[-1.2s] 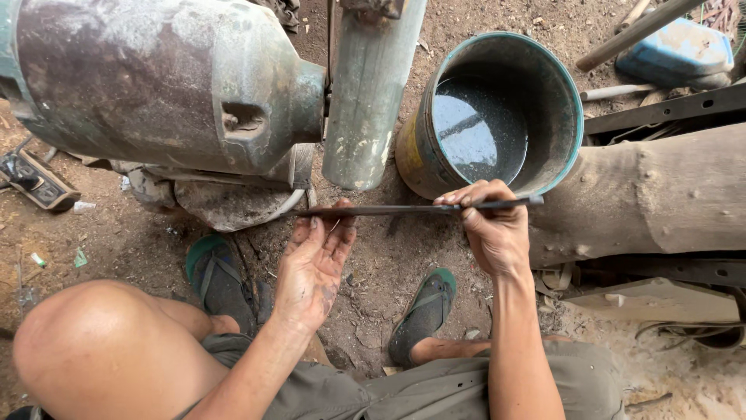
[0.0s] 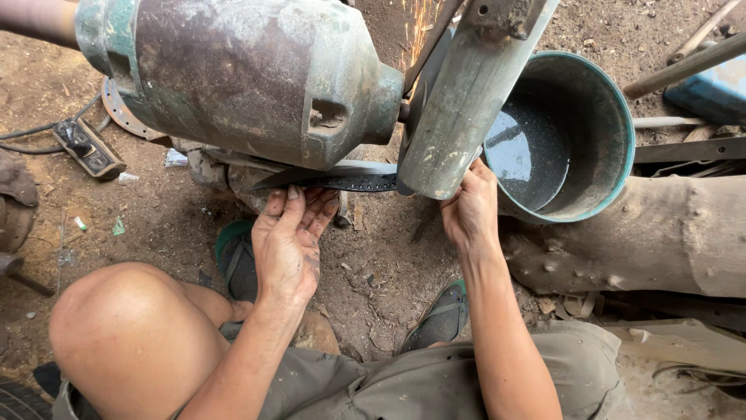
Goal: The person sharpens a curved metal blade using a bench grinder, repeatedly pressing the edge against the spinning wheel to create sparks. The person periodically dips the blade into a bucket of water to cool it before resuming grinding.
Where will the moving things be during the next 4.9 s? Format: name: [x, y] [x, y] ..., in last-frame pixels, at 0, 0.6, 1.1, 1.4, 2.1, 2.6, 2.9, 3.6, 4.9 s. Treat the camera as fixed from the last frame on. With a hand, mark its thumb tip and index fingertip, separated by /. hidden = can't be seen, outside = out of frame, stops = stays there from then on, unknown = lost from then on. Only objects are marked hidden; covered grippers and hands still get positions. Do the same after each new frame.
curved metal blade: [373, 178] [360, 174] [364, 175] [365, 176] [375, 173] [429, 172] [462, 178] [386, 177] [475, 186]
left hand: [295, 193]/[298, 197] [286, 186]/[289, 182] [286, 186]/[283, 196] [289, 187]/[293, 177] [301, 185]/[302, 174] [356, 186]/[361, 176] [387, 184]/[389, 181] [325, 193]/[330, 185] [414, 194]/[416, 185]
right hand: [452, 159]/[448, 140] [443, 162]/[439, 144] [446, 158]/[442, 143] [446, 158]/[442, 144] [453, 158]/[452, 142] [499, 156]/[496, 151] [528, 164]/[528, 160] [467, 155]/[467, 147] [544, 185]/[546, 183]

